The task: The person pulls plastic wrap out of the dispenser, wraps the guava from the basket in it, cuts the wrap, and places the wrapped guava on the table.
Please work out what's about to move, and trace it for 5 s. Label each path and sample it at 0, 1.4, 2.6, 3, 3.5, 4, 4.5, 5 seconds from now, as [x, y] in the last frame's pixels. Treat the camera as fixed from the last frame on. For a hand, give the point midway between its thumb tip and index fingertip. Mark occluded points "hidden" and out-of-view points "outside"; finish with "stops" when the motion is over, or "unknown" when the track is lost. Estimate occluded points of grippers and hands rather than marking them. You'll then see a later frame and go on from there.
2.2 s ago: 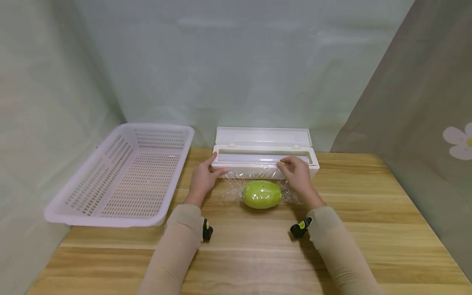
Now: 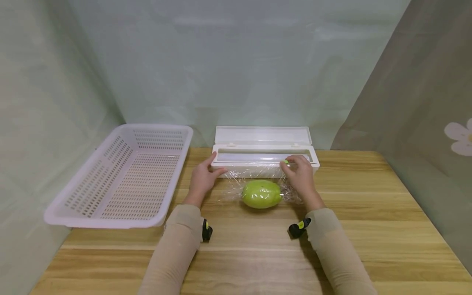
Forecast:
small green cutter slider: [287, 162] [290, 163] [291, 162] [292, 162] [293, 162] [294, 162] [295, 162] [298, 162]
right hand: [276, 162] [277, 162] [280, 162] [282, 163] [282, 162] [283, 162] [284, 162] [288, 163]

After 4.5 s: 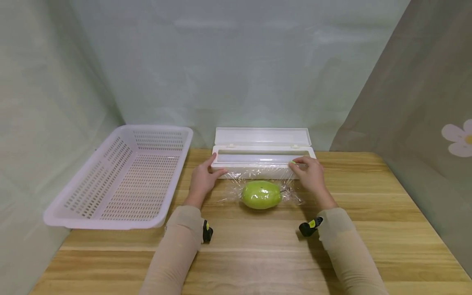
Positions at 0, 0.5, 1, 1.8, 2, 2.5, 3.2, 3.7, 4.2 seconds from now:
small green cutter slider: [295, 163] [298, 163] [299, 163] [299, 163] [299, 163] [304, 163] [306, 164] stops
right hand: [284, 163] [288, 164] [290, 165] [291, 164] [292, 164] [296, 163] [297, 164] stops

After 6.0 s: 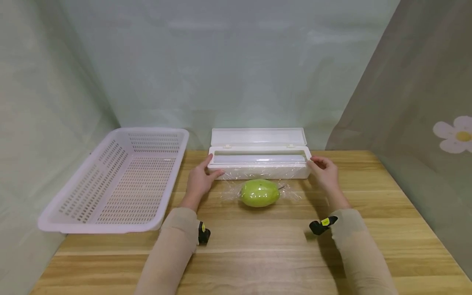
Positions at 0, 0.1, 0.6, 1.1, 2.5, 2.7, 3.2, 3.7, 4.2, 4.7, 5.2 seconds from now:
green guava: [260, 193] [260, 193] [260, 193] [260, 193] [262, 203] stops
clear plastic wrap sheet: [260, 183] [260, 183] [260, 183] [260, 183] [263, 192] [263, 194] [264, 199] [265, 203] stops
left hand: [209, 161] [209, 161] [209, 163] [211, 167] [213, 174] [213, 175] [215, 183] [213, 191] [213, 201] [211, 206] [211, 206]
right hand: [303, 160] [305, 160] [296, 164] [292, 166] [305, 175] [306, 177] [310, 185] [312, 194] [313, 202] [311, 212] [305, 220]

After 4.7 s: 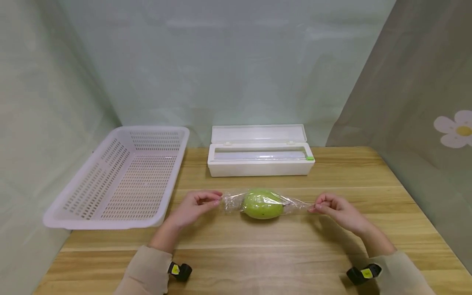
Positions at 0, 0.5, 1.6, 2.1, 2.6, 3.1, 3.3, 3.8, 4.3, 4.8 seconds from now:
green guava: [263, 205] [262, 202] [264, 202] [264, 202] [266, 201] [265, 200] [262, 197] [263, 195] [263, 192] [262, 190]
clear plastic wrap sheet: [263, 202] [263, 200] [264, 200] [264, 200] [266, 199] [265, 199] [262, 196] [263, 193] [263, 191] [261, 190]
left hand: [212, 202] [212, 202] [211, 193] [237, 189] [261, 202] [259, 199] [257, 195] [258, 196] [256, 192] [255, 190]
right hand: [309, 208] [303, 215] [305, 202] [297, 193] [276, 189] [271, 191] [271, 194] [271, 193] [273, 189] [278, 198]

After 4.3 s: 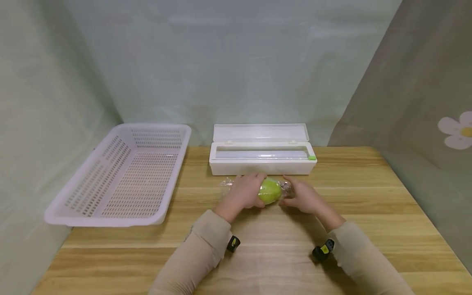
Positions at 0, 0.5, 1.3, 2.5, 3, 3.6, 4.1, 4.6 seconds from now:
right hand: [274, 188] [279, 198] [279, 196] [273, 182] [273, 184] [273, 191] [274, 199] [278, 198]

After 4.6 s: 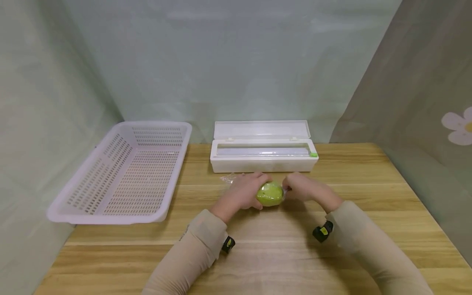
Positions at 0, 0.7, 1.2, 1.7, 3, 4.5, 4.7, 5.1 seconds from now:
left hand: [259, 194] [259, 194] [259, 193] [259, 192] [260, 194] [260, 193] [260, 192] [250, 187]
right hand: [279, 196] [278, 195] [276, 192] [275, 187] [277, 195] [275, 190] [267, 186] [260, 189]

